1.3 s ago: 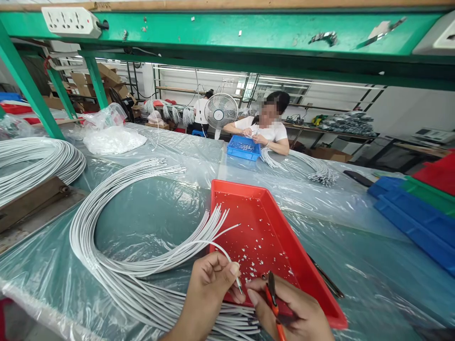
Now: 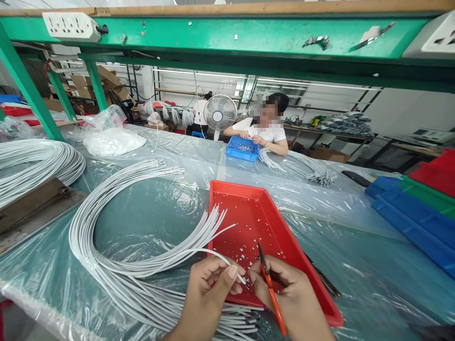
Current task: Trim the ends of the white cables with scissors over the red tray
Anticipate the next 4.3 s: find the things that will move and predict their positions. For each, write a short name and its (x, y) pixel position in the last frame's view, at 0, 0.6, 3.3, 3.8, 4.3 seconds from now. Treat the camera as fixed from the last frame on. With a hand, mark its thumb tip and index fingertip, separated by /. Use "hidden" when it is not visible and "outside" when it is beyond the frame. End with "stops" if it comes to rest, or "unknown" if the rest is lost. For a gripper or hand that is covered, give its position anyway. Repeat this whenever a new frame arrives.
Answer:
orange-handled scissors: (269, 282) (290, 298) hidden hidden (273, 297)
white cable: (213, 253) (224, 260) (208, 243) (207, 240) (207, 261)
left hand: (239, 265)/(245, 277) (249, 261)/(250, 280) (230, 255)/(235, 275) (227, 253)/(238, 269) (229, 267)/(235, 276)
right hand: (253, 275)/(255, 283) (261, 283)/(253, 276) unknown

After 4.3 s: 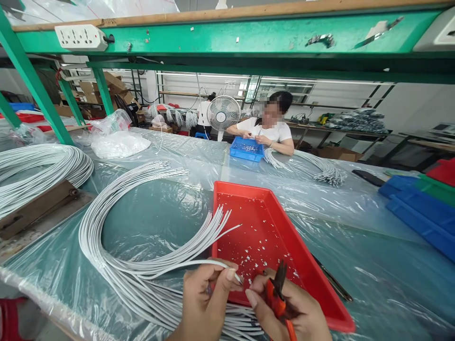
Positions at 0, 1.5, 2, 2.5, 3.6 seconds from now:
orange-handled scissors: (279, 298) hidden (289, 254) (258, 230) (300, 289)
white cable: (227, 231) (227, 231) (227, 231) (227, 231) (255, 269)

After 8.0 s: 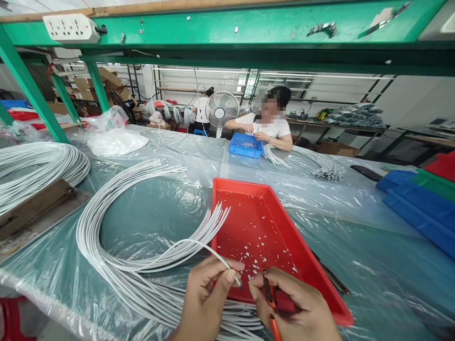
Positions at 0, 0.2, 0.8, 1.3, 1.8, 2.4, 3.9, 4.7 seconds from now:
orange-handled scissors: (270, 301) (265, 305) (257, 298) (282, 293) (265, 301) (263, 302) (291, 308) (286, 288)
white cable: (213, 252) (215, 254) (213, 259) (217, 246) (220, 248) (220, 251) (226, 256) (228, 261)
left hand: (235, 269)/(246, 265) (237, 272)/(248, 266) (238, 279)/(250, 278) (232, 259)/(243, 263) (237, 264)/(246, 271) (238, 263)/(245, 266) (245, 262)/(250, 270) (250, 268)/(255, 281)
right hand: (255, 287)/(255, 298) (249, 289)/(247, 294) (257, 297)/(255, 308) (263, 286)/(271, 290) (250, 288)/(275, 309) (248, 289)/(272, 313) (257, 289)/(260, 293) (266, 284)/(264, 301)

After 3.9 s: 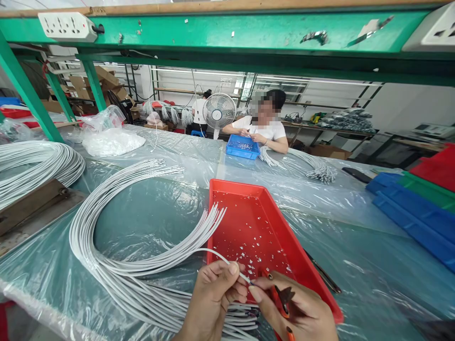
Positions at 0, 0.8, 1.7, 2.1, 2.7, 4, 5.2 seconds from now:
orange-handled scissors: (284, 307) (279, 288) (276, 295) (277, 307) (268, 292) (269, 290) (295, 296)
white cable: (221, 257) (224, 262) (220, 266) (219, 263) (215, 263) (217, 263) (224, 270)
left hand: (240, 263)/(245, 270) (245, 268)/(249, 281) (242, 270)/(244, 279) (242, 270)/(237, 285) (240, 270)/(234, 282) (240, 268)/(236, 275) (245, 269)/(251, 271)
right hand: (252, 289)/(254, 293) (260, 284)/(259, 301) (245, 302)/(259, 300) (253, 297)/(267, 306) (261, 283)/(269, 288) (262, 285)/(272, 290) (260, 285)/(259, 280)

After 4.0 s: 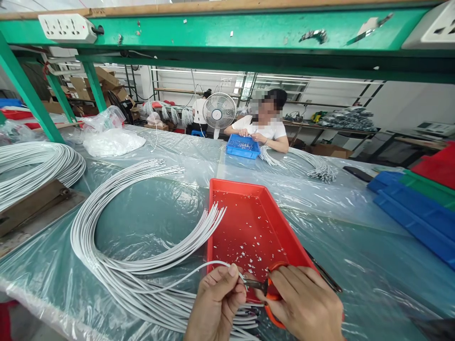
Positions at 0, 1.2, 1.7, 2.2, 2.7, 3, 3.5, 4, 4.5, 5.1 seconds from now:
orange-handled scissors: (269, 289) (295, 294) (298, 295) (265, 275) (263, 270) (266, 272) (265, 281) (264, 282) (265, 282) (266, 285)
white cable: (217, 262) (224, 269) (251, 283) (246, 285) (243, 282) (237, 275) stops
left hand: (240, 267)/(236, 274) (245, 268)/(251, 270) (250, 285)/(260, 287) (247, 289)/(261, 298) (242, 287)/(249, 267) (239, 282)/(249, 267) (240, 277)/(243, 267) (238, 281)/(236, 271) (244, 281)/(242, 273) (244, 279)/(243, 269)
right hand: (262, 283)/(272, 289) (260, 284)/(259, 279) (259, 285)/(259, 286) (248, 275)/(249, 281) (244, 274)/(246, 274) (238, 274)/(249, 278) (260, 275)/(268, 283) (264, 273)/(274, 290) (263, 272)/(277, 293) (267, 279)/(276, 293)

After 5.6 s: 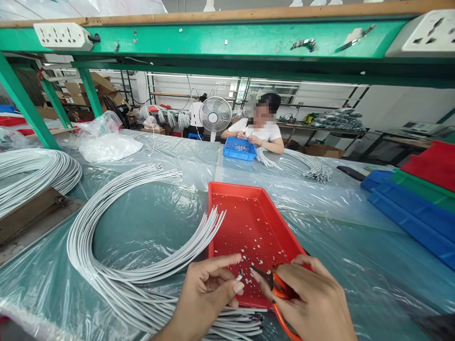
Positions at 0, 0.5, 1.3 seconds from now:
orange-handled scissors: (276, 286) (272, 284) (263, 274)
left hand: (246, 284)/(243, 262) (239, 274)/(239, 281) (244, 282)/(254, 294)
right hand: (263, 273)/(289, 299) (246, 283)/(243, 271) (247, 273)/(252, 285)

